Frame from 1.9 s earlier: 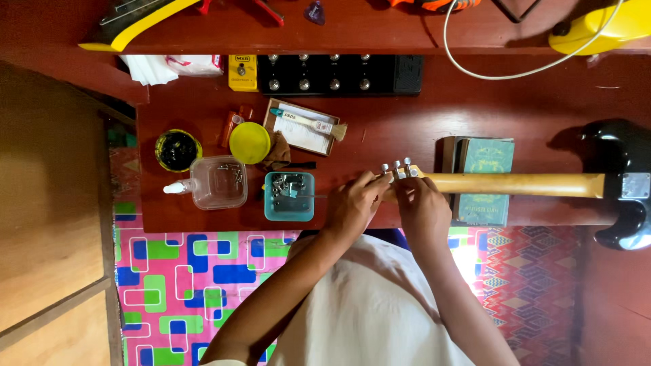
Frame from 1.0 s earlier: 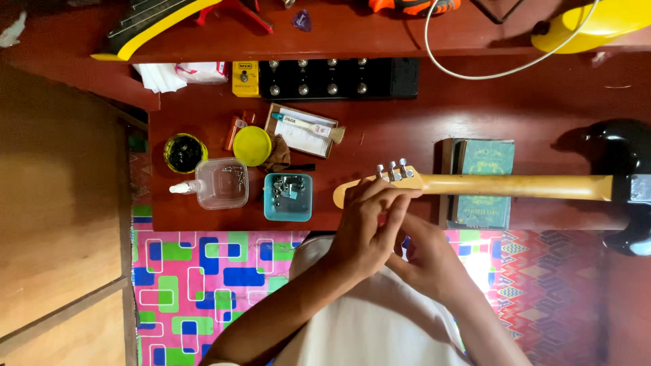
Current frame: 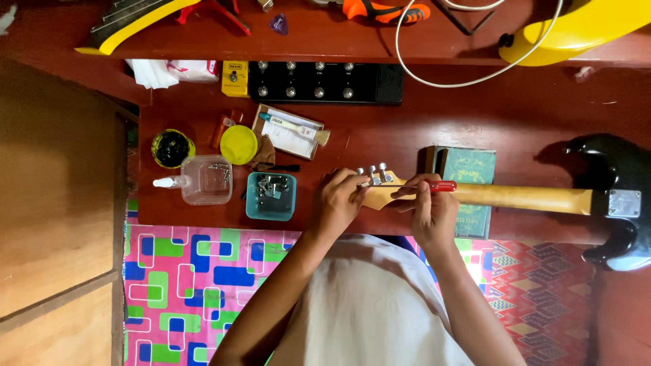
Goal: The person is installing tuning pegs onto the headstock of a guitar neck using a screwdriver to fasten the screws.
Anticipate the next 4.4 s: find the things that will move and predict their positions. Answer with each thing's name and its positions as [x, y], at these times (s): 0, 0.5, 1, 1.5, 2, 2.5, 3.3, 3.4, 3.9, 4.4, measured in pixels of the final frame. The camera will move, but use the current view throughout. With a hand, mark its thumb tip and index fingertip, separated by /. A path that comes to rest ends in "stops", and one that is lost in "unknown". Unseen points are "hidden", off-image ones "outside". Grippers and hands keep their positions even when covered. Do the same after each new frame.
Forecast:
red-handled screwdriver: [415, 186] [411, 185] [401, 186] [395, 189] [392, 184] [399, 189] [397, 181] [398, 181] [395, 177] [387, 177]
left hand: [368, 188]/[368, 181] [368, 190]/[368, 183] [369, 189]/[370, 182] [394, 198]/[397, 170] [401, 194]/[409, 172] [404, 199]/[412, 179] [415, 186]/[415, 167] [415, 184]/[410, 174] [409, 182]/[408, 166] [390, 185]/[400, 165]
right hand: [424, 182]/[406, 185] [419, 180]/[405, 184] [396, 184]/[394, 187] [389, 191]/[391, 192] [399, 195]/[395, 190] [395, 190]/[406, 185] [393, 178]/[406, 177] [389, 180]/[405, 175] [389, 189]/[401, 176] [379, 190]/[383, 183]

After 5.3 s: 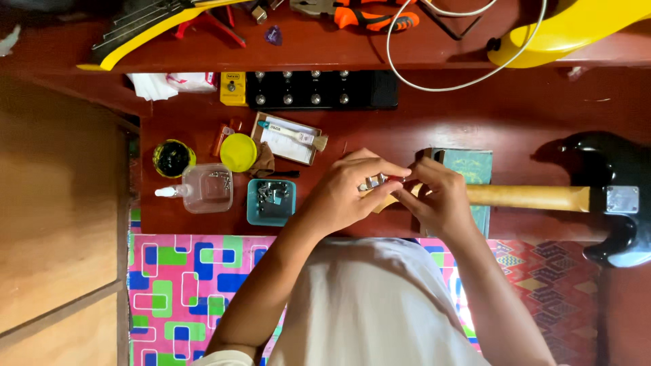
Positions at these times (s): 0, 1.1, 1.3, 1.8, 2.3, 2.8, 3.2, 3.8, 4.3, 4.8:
red-handled screwdriver: [395, 179] [398, 179] [372, 181] [214, 214] [207, 208] [252, 199] [322, 171] [329, 184] [323, 187] [323, 186]
chrome tuning peg: hidden hidden hidden hidden [287, 200] [304, 212] [352, 186] [349, 188] [344, 184] [343, 185]
left hand: [399, 187]/[406, 175] [403, 185]/[410, 162] [380, 187]/[384, 163] [223, 202]/[231, 188] [217, 200]/[231, 189] [277, 203]/[277, 201] [342, 178]/[341, 181] [349, 181]/[345, 185] [345, 192]/[337, 178] [344, 188]/[338, 175]
right hand: [392, 186]/[402, 185] [385, 185]/[394, 182] [369, 189]/[379, 187] [282, 204]/[276, 210] [279, 202]/[278, 194] [287, 225]/[288, 208] [347, 192]/[344, 180] [356, 198]/[357, 190] [355, 191]/[351, 186] [354, 187]/[351, 184]

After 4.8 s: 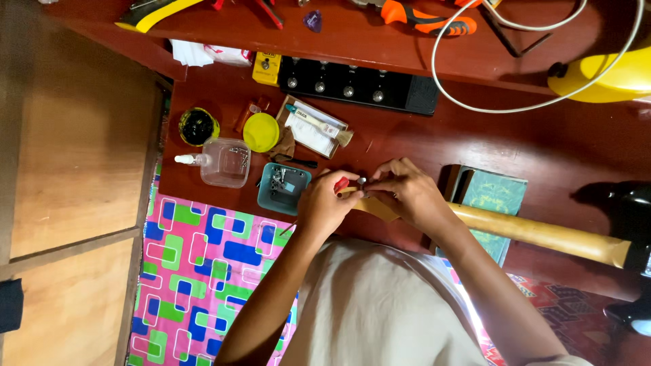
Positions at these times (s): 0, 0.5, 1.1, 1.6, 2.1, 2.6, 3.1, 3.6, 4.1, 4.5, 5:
red-handled screwdriver: [340, 186] [289, 189] [248, 211] [250, 208] [248, 208] [249, 208] [217, 215] [287, 222] [359, 226] [353, 230] [357, 213]
small metal screw: hidden hidden hidden hidden hidden hidden hidden [323, 220] [396, 221] [386, 226] hidden
left hand: [362, 193]/[358, 178] [307, 191]/[307, 176] [254, 207]/[249, 189] [260, 207]/[256, 210] [259, 205]/[259, 215] [255, 204]/[257, 211] [232, 204]/[238, 200] [319, 227]/[321, 220] [397, 225]/[396, 218] [387, 231]/[386, 224] [378, 214]/[380, 210]
right hand: [371, 193]/[369, 190] [367, 195]/[364, 188] [312, 195]/[302, 203] [301, 192]/[299, 193] [307, 197]/[301, 207] [309, 192]/[305, 201] [253, 206]/[262, 199] [325, 221]/[332, 219] [400, 227]/[401, 223] [398, 233]/[403, 235] [385, 222]/[388, 216]

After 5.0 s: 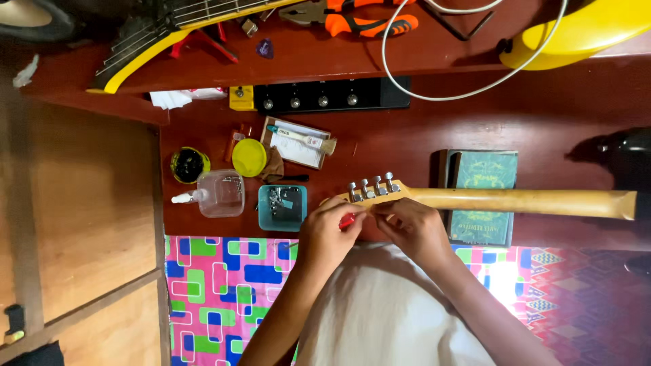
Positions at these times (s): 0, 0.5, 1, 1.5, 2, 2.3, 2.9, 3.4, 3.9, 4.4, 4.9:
red-handled screwdriver: [346, 221] [336, 214] [281, 208] [284, 198] [284, 198] [284, 198] [284, 199] [319, 223] [426, 223] [410, 204] [400, 204]
chrome tuning peg: [354, 193] [354, 193] [356, 192] [357, 193] [357, 192] [355, 192] [354, 192] [334, 192] [350, 195] stops
left hand: [367, 217]/[367, 212] [345, 207]/[350, 201] [340, 203]/[345, 201] [341, 206]/[348, 200] [342, 207]/[350, 196] [344, 204]/[351, 196] [344, 204]/[351, 196] [338, 215]/[345, 198] [357, 211]/[355, 192] [361, 204]/[357, 193] [357, 203]/[358, 193]
right hand: [376, 223]/[377, 217] [373, 207]/[368, 205] [368, 206]/[366, 204] [367, 206]/[365, 204] [364, 206]/[362, 203] [360, 207]/[358, 201] [360, 204]/[364, 203] [343, 238]/[350, 224] [420, 220]/[418, 216] [418, 205]/[418, 200] [408, 205]/[410, 200]

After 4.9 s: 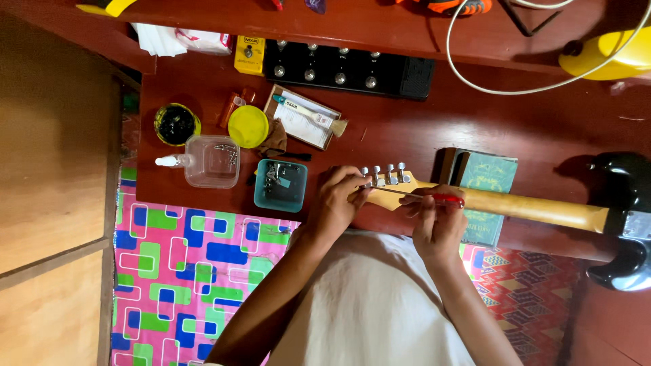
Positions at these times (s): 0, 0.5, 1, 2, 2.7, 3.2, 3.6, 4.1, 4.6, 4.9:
red-handled screwdriver: [421, 196] [418, 191] [406, 195] [403, 205] [407, 194] [403, 201] [398, 202] [405, 198] [398, 192] [396, 193]
chrome tuning peg: [366, 178] [366, 179] [366, 182] hidden [369, 194] stops
left hand: [368, 190]/[372, 180] [370, 190]/[372, 181] [360, 186]/[367, 171] [405, 215]/[411, 199] [416, 207]/[426, 185] [409, 210]/[416, 200] [406, 211]/[408, 201] [407, 211]/[418, 194] [401, 209]/[409, 196] [407, 211]/[415, 194]
right hand: [431, 197]/[430, 193] [424, 191]/[426, 190] [399, 194]/[414, 192] [397, 206]/[402, 200] [398, 201]/[410, 189] [398, 204]/[405, 201] [392, 206]/[403, 197] [397, 202]/[406, 194] [394, 201]/[397, 190] [389, 196]/[403, 190]

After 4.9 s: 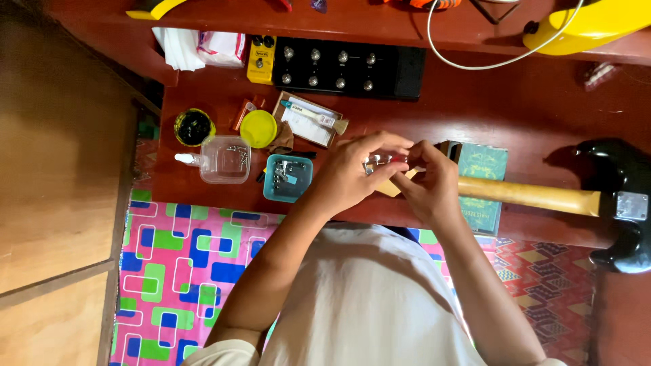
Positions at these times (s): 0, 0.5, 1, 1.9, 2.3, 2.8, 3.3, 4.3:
red-handled screwdriver: [395, 159] [402, 156] [399, 158] [438, 162] [436, 161] [435, 160] [432, 162] [415, 164]
chrome tuning peg: [367, 166] [367, 166] [367, 166] [367, 166] [369, 166] [370, 165] [382, 165] [369, 165]
left hand: [404, 165]/[411, 150] [407, 164]/[412, 143] [411, 166]/[416, 152] [386, 150]/[383, 142] [366, 158]/[362, 160] [368, 158]/[364, 158] [379, 153]/[378, 153] [366, 160]/[364, 158]
right hand: [389, 168]/[401, 162] [391, 161]/[408, 157] [396, 168]/[398, 162] [430, 153]/[431, 161] [422, 159]/[427, 169] [424, 161]/[424, 169] [419, 161]/[423, 172] [408, 166]/[418, 172]

